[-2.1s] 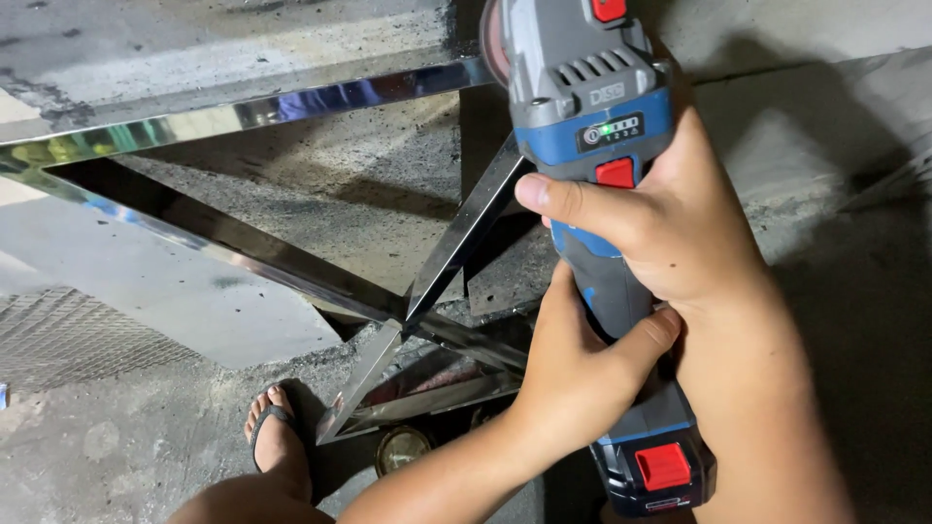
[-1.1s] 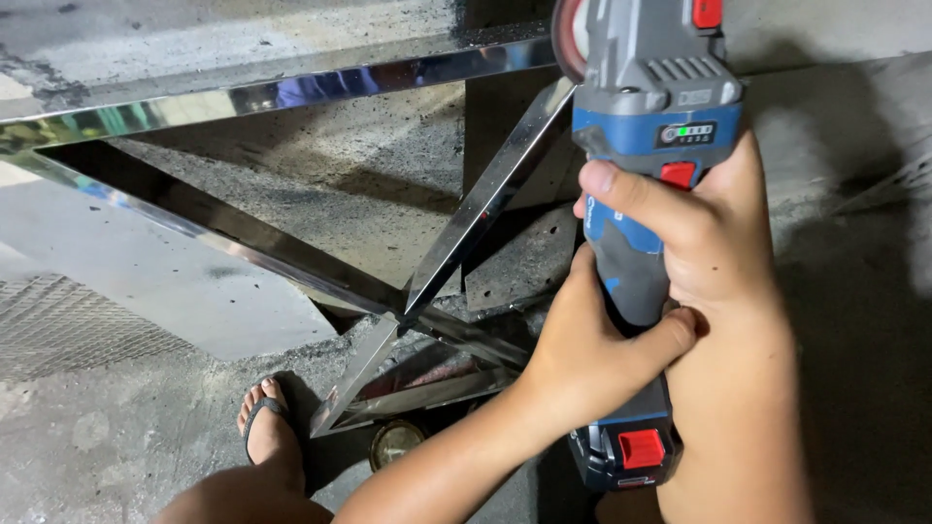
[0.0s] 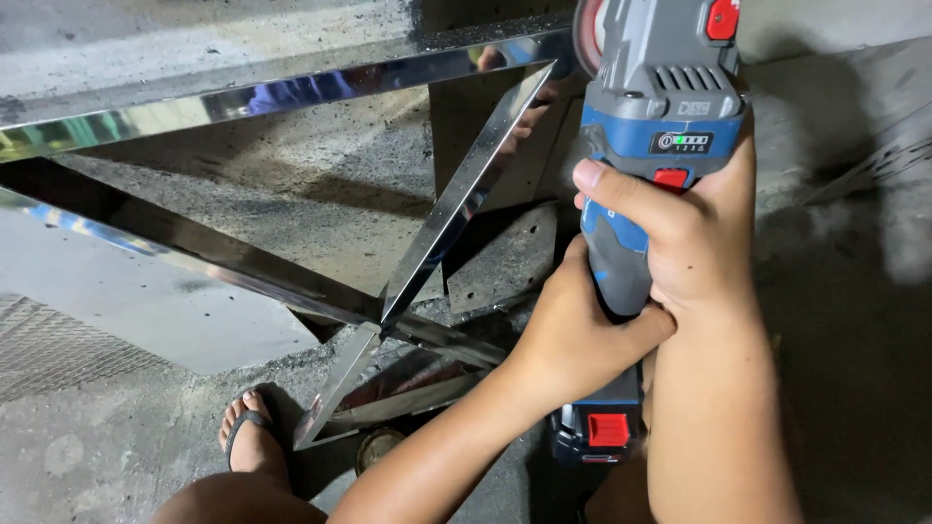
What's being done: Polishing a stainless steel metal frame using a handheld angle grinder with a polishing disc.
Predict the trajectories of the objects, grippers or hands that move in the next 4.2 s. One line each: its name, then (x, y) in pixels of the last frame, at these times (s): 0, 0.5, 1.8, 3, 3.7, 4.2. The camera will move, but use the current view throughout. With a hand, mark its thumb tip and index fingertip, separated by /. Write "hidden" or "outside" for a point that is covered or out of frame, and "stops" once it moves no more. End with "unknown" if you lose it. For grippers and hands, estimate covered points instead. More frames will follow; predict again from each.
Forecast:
blue and gray cordless angle grinder: (655, 192) (642, 203) (648, 205) (651, 207) (633, 209) (635, 205)
left hand: (662, 312)/(627, 247) (655, 294)/(627, 252) (648, 289)/(615, 248) stops
right hand: (587, 168)/(653, 102) (581, 184)/(701, 58) (577, 179)/(594, 175) (583, 178)/(607, 173) (563, 186)/(591, 178) (563, 182)/(590, 166)

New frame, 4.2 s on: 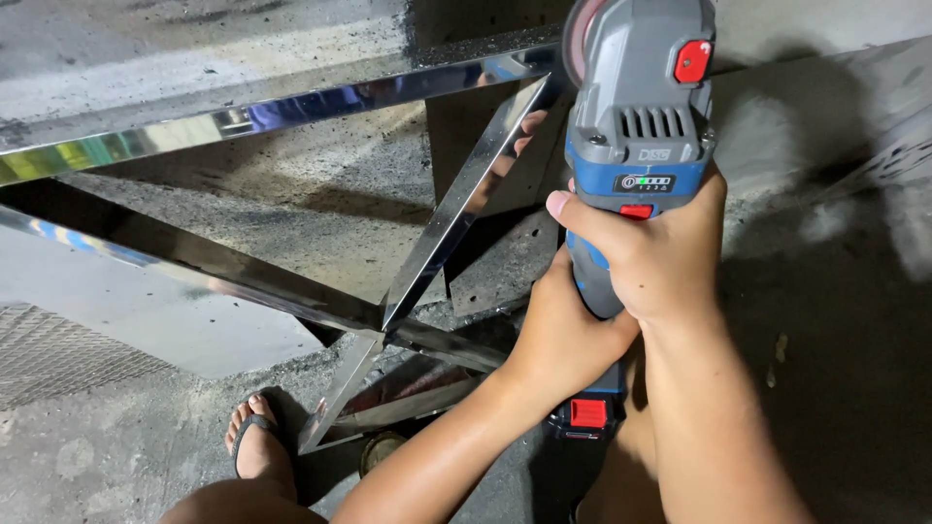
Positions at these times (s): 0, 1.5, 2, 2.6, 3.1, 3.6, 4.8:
blue and gray cordless angle grinder: (632, 215) (641, 219) (626, 229) (622, 229) (670, 207) (646, 215) (646, 210)
right hand: (559, 193)/(586, 177) (573, 194)/(602, 178) (559, 212)/(583, 187) (557, 211)/(596, 191) (599, 179)/(629, 178) (578, 186)/(607, 175) (575, 181)/(608, 167)

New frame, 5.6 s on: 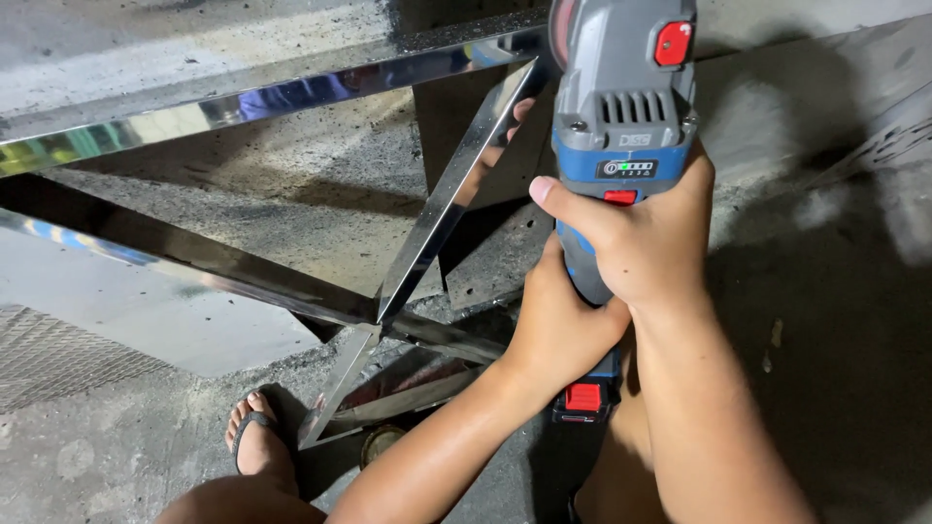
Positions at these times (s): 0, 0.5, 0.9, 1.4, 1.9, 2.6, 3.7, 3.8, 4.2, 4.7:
blue and gray cordless angle grinder: (617, 201) (612, 200) (594, 208) (568, 212) (538, 225) (579, 215) (591, 209) (603, 204) (629, 193) (600, 204)
left hand: (629, 286)/(603, 239) (621, 287)/(590, 247) (616, 289)/(590, 248) (599, 289)/(571, 248) (586, 288)/(559, 242) (605, 289)/(576, 245) (613, 281)/(582, 237) (619, 281)/(589, 234) (631, 279)/(599, 232) (621, 277)/(591, 230)
right hand: (543, 181)/(586, 153) (535, 181)/(571, 167) (518, 192)/(563, 170) (492, 199)/(540, 169) (460, 218)/(512, 166) (503, 203)/(542, 180) (517, 198)/(551, 173) (526, 191)/(559, 170) (555, 170)/(590, 145) (525, 192)/(563, 171)

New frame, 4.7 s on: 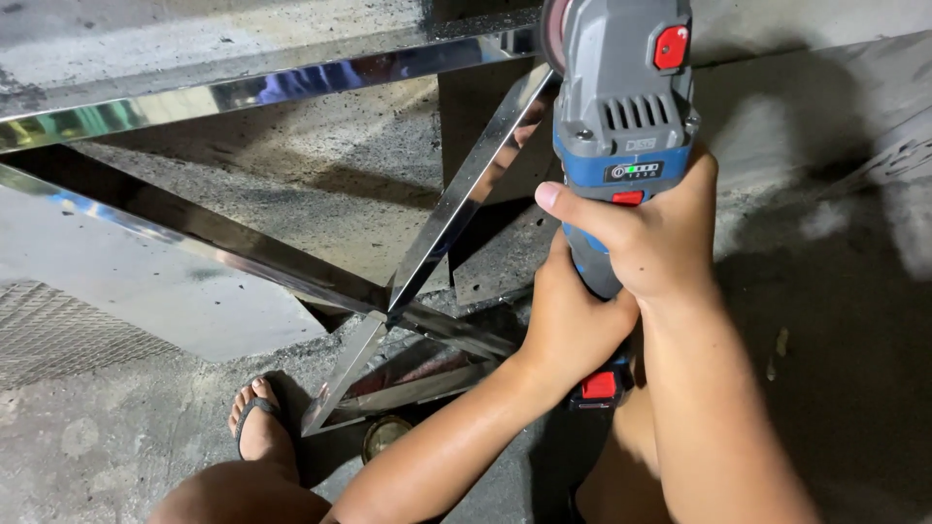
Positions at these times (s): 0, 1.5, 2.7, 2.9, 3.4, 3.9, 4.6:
blue and gray cordless angle grinder: (622, 201) (628, 169) (543, 226) (535, 232) (546, 232) (557, 237) (541, 245)
left hand: (639, 275)/(610, 227) (583, 303)/(559, 221) (558, 314)/(526, 280) (554, 313)/(516, 260) (563, 315)/(527, 284) (573, 317)/(535, 276) (572, 318)/(529, 270)
right hand: (549, 185)/(587, 165) (568, 153)/(601, 120) (464, 211)/(506, 194) (454, 223)/(499, 183) (467, 215)/(510, 211) (481, 221)/(519, 208) (466, 237)/(507, 188)

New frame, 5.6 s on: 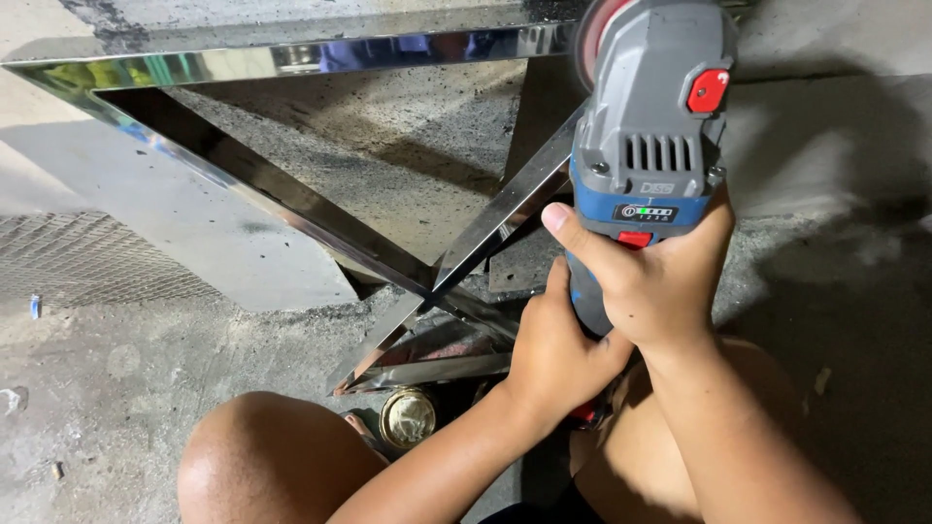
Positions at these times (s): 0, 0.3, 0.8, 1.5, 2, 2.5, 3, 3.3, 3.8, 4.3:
blue and gray cordless angle grinder: (633, 231) (623, 233) (625, 229) (630, 225) (662, 223) (649, 226) (644, 231) (653, 236) (613, 241) (625, 241)
left hand: (632, 319)/(588, 272) (635, 320)/(584, 265) (632, 317)/(587, 271) (633, 315)/(588, 274) (655, 315)/(600, 279) (650, 314)/(602, 275) (646, 319)/(599, 281) (654, 324)/(606, 279) (634, 322)/(582, 261) (640, 326)/(591, 268)
right hand: (557, 204)/(601, 186) (542, 213)/(588, 188) (545, 207)/(596, 172) (551, 201)/(602, 179) (583, 197)/(624, 172) (575, 200)/(622, 200) (567, 210)/(611, 203) (579, 212)/(625, 187) (541, 223)/(586, 173) (554, 221)/(604, 199)

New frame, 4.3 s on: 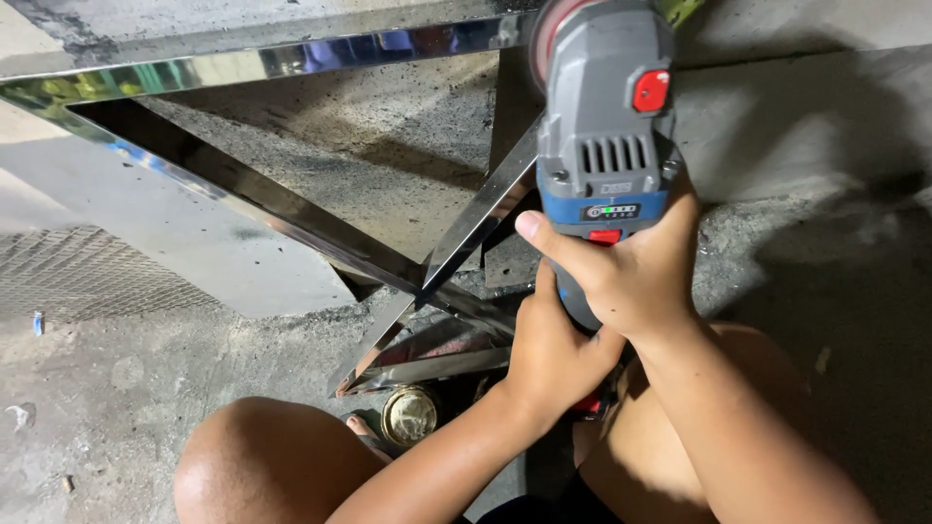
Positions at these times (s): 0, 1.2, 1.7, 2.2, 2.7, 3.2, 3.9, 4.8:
blue and gray cordless angle grinder: (603, 229) (592, 224) (592, 225) (614, 227) (586, 229) (611, 226) (617, 222) (640, 222)
right hand: (528, 212)/(576, 187) (515, 214)/(552, 164) (517, 210)/(564, 166) (539, 212)/(581, 188) (516, 218)/(571, 156) (538, 207)/(579, 164) (542, 203)/(588, 188) (568, 199)/(611, 189)

